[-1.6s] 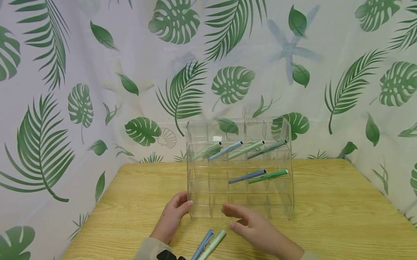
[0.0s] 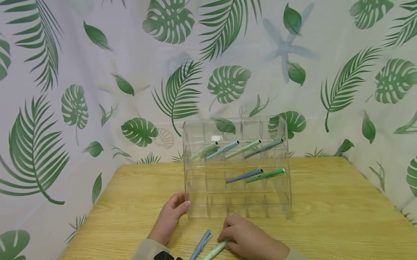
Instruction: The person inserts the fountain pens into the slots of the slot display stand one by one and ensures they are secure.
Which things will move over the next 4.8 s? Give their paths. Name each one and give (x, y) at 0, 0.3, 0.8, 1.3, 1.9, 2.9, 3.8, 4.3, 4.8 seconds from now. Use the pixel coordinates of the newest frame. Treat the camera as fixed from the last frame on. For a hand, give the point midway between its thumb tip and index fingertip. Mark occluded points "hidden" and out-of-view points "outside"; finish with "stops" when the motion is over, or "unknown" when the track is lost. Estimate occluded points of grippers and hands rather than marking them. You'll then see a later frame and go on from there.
pale green fountain pen: (214, 252) (217, 252) (219, 247) (220, 240) (225, 221) (227, 180) (224, 174) stops
right hand: (226, 234) (228, 234) (229, 231) (229, 221) (231, 201) (238, 167) (234, 166) stops

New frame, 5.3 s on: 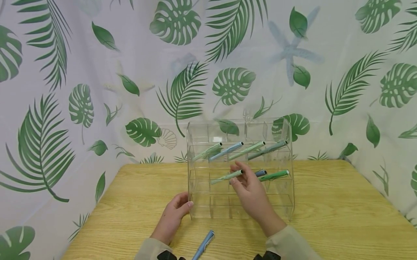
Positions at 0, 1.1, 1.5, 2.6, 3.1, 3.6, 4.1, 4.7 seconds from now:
blue fountain pen: (203, 247) (203, 247) (203, 247) (203, 247) (203, 247) (203, 252) (209, 247) (214, 232)
right hand: (237, 166) (244, 176) (237, 191) (214, 220) (212, 227) (216, 233) (220, 229) (221, 210)

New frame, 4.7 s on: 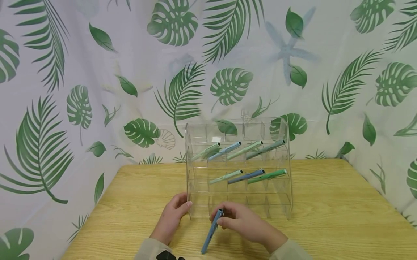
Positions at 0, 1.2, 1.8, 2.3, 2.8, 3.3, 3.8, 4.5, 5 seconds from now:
blue fountain pen: (212, 231) (213, 181) (211, 171) (207, 176) stops
left hand: (199, 190) (199, 191) (199, 190) (199, 191) (199, 190) (199, 191) (199, 191) (192, 188) (186, 188)
right hand: (219, 209) (226, 171) (222, 164) (217, 170) (214, 168) (218, 169) (225, 174) (274, 181) (304, 176)

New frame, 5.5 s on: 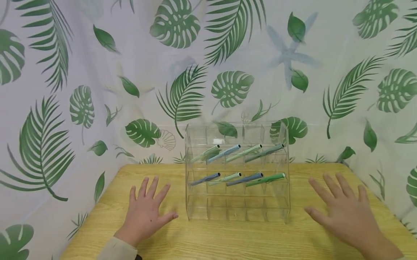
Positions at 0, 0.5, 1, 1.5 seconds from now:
right hand: (305, 187) (298, 196) (295, 200) (296, 200)

